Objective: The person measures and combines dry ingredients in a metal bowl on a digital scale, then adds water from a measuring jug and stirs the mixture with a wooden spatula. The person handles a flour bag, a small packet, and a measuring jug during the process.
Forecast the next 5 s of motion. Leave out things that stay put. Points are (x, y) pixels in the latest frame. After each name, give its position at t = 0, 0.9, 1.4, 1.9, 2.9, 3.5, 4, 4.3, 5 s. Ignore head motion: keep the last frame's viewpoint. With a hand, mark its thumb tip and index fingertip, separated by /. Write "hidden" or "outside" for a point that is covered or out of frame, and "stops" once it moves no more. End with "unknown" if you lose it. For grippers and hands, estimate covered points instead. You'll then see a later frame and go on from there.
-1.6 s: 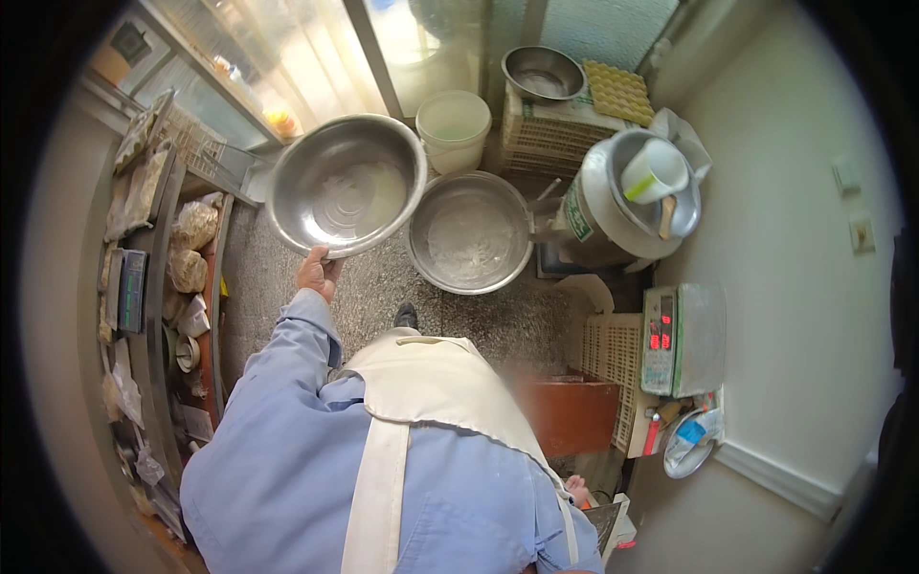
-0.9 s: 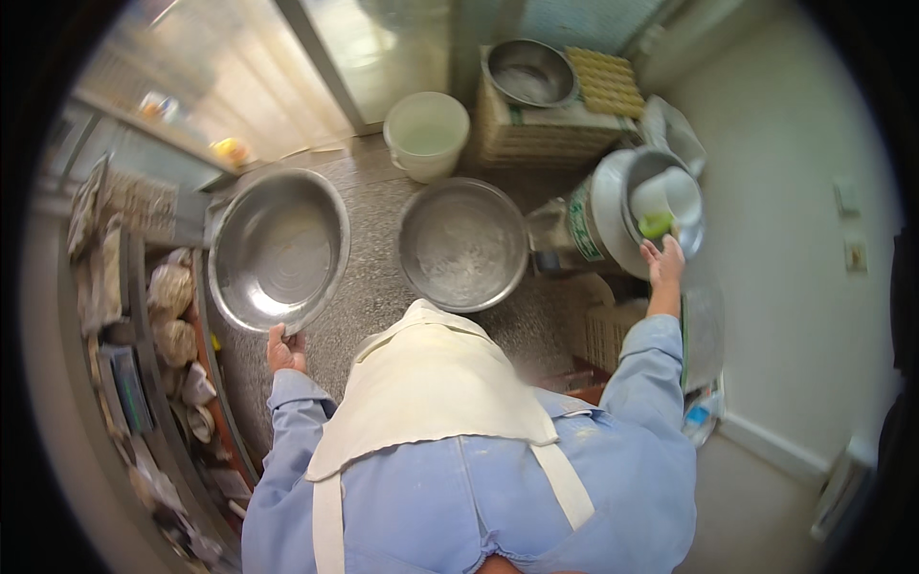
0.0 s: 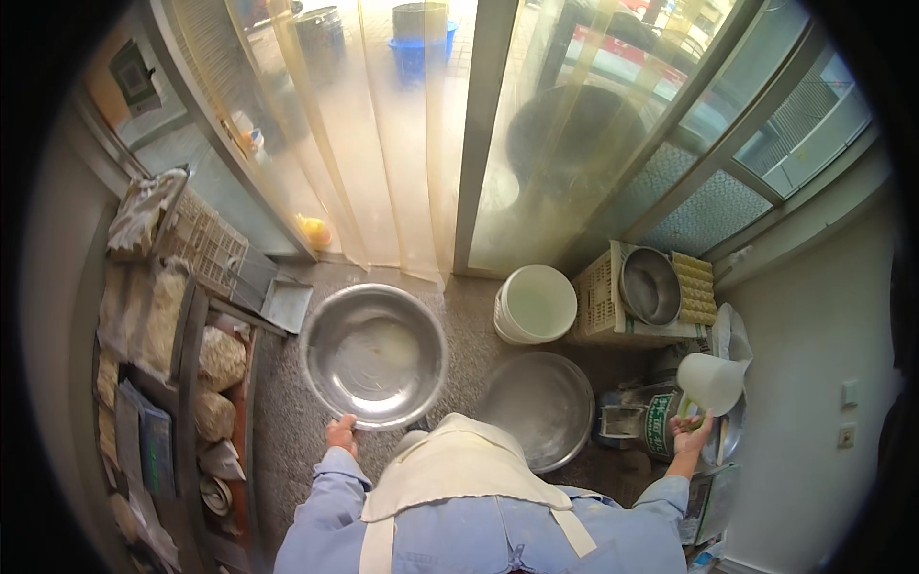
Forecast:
large stainless steel basin: (375, 356) (426, 318) (419, 324) (420, 324) (482, 304) (499, 302) stops
translucent measuring jug with green handle: (709, 383) (562, 309) (531, 320) (524, 326) (579, 295) (555, 309) (554, 311) (553, 304) (567, 297)
left hand: (351, 416)/(348, 413) (370, 341)/(373, 337) (371, 330)/(374, 324) (387, 325)/(384, 319) (438, 318)/(439, 318) (464, 326)/(462, 318) stops
right hand: (712, 410)/(697, 421) (571, 327)/(568, 337) (528, 324)/(535, 327) (514, 325)/(518, 327) (590, 312)/(589, 312) (573, 317)/(581, 316) (561, 316)/(573, 317) (547, 311)/(558, 313) (583, 304)/(589, 308)

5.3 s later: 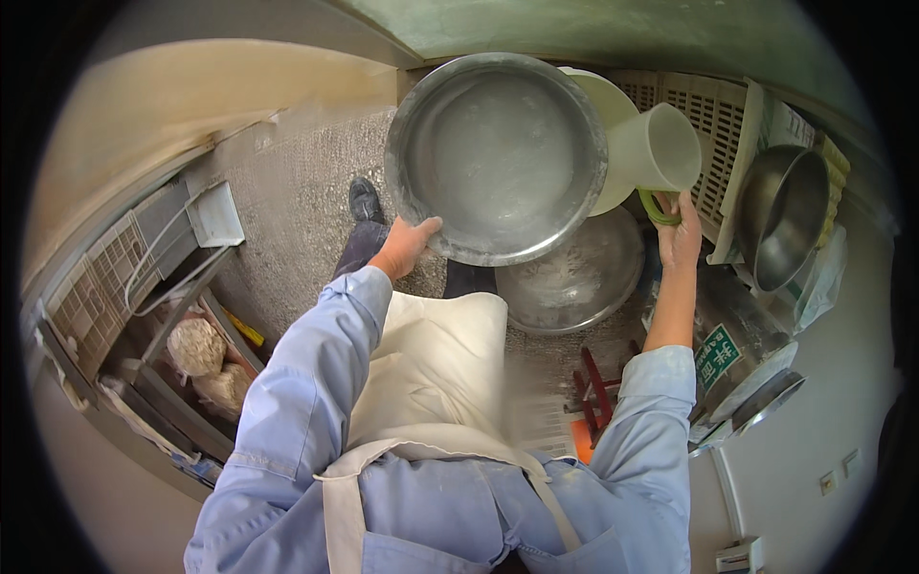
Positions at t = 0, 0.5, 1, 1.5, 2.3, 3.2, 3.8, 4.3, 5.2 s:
large stainless steel basin: (495, 158) (485, 160) (476, 165) (487, 159) (470, 206) (590, 436) (616, 471) (681, 479) (740, 435)
translucent measuring jug with green handle: (656, 149) (623, 132) (596, 120) (573, 111) (711, 217) (578, 515) (614, 523) (667, 513) (728, 467)
left hand: (437, 224)/(434, 210) (414, 227)/(415, 211) (403, 240)/(404, 217) (412, 229)/(412, 203) (376, 277)/(381, 260) (474, 381)/(484, 374) (565, 440)/(572, 432) (654, 457)/(658, 450) (715, 423)/(718, 414)
right hand: (687, 193)/(680, 211) (575, 142)/(577, 146) (539, 134)/(546, 129) (579, 139)/(576, 140) (717, 305)/(711, 267) (548, 529)/(551, 518) (589, 536)/(589, 530) (641, 532)/(647, 526) (712, 491)/(714, 483)

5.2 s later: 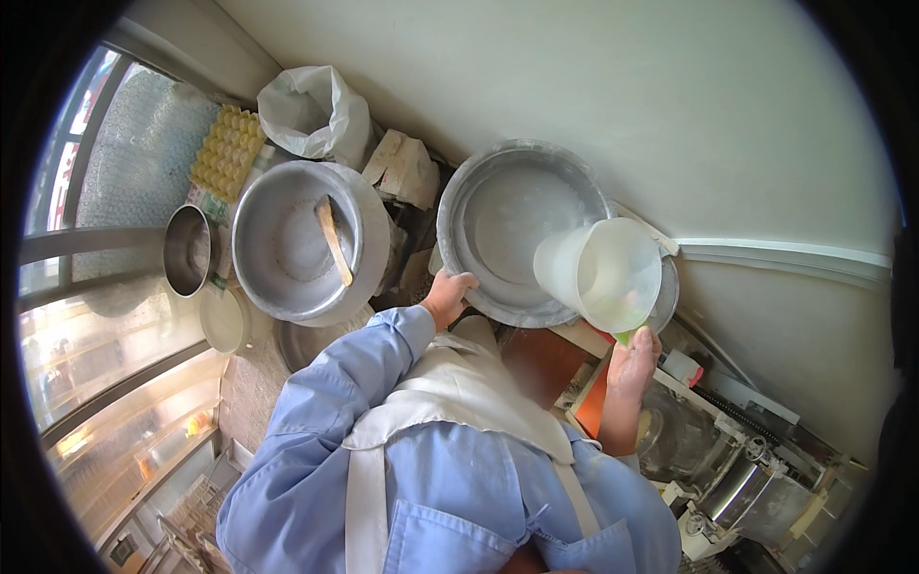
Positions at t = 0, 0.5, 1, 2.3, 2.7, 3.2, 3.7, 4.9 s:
translucent measuring jug with green handle: (602, 273) (612, 253) (612, 246) (594, 243) (598, 231) (588, 229) stops
left hand: (473, 283)/(477, 270) (443, 302)/(435, 280) (298, 406)/(302, 402) (315, 432)/(321, 428) (335, 425)/(333, 426) (328, 417)/(324, 419) (331, 417)/(326, 422) (336, 419)/(332, 421)
right hand: (644, 334)/(633, 319) (660, 310)/(649, 333) (660, 293)/(658, 276) (651, 278)/(643, 293) (659, 279)/(659, 263) (663, 267)/(643, 274) stops

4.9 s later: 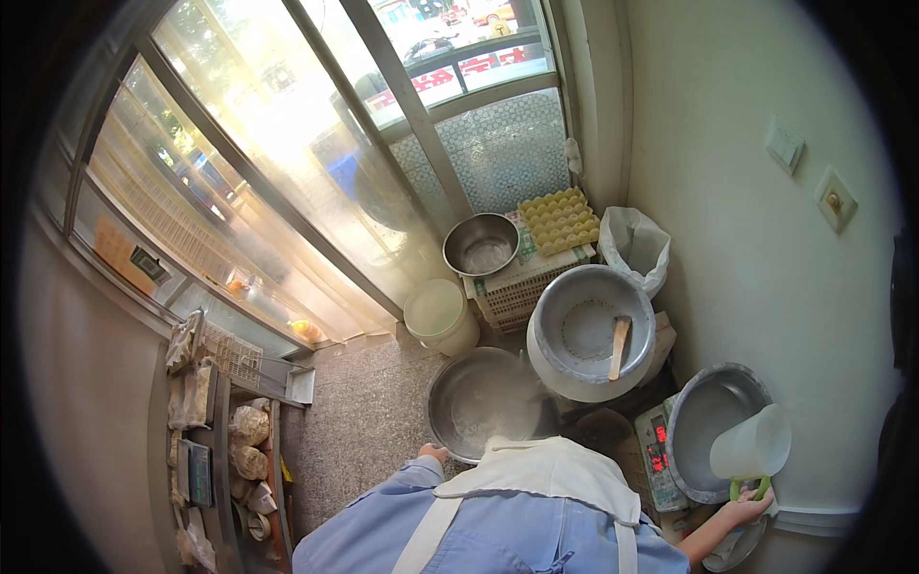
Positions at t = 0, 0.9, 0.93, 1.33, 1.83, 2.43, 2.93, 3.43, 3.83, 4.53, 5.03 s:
translucent measuring jug with green handle: (751, 445) (754, 449) (754, 449) (759, 454) (759, 463) (758, 460) (757, 459) (756, 465) (757, 455) stops
right hand: (774, 489)/(761, 493) (773, 495)/(765, 494) (771, 495)/(765, 493) (771, 504)/(766, 504) (776, 515)/(760, 526) (773, 514)/(758, 524) (773, 514)/(758, 523) (759, 511)/(767, 507) (769, 502)/(768, 497) (774, 498)/(761, 503) (773, 499)/(757, 507)

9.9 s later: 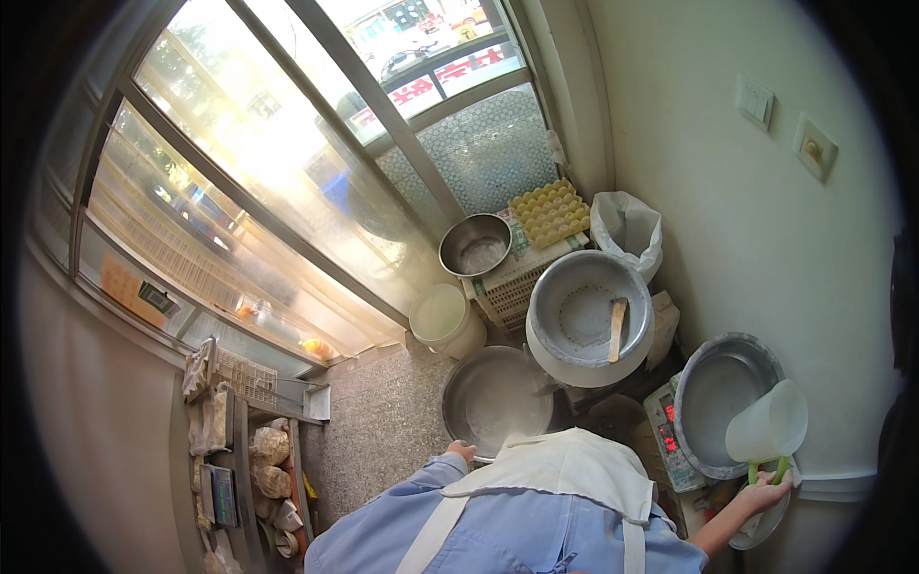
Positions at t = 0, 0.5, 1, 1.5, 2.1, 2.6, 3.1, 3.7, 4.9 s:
right hand: (790, 474)/(786, 468) (790, 475)/(784, 469) (790, 475)/(785, 469) (790, 474)/(786, 468) (791, 474)/(788, 466) (792, 471)/(781, 472) (784, 480)/(785, 475) (796, 487)/(781, 496) (789, 480)/(788, 479)

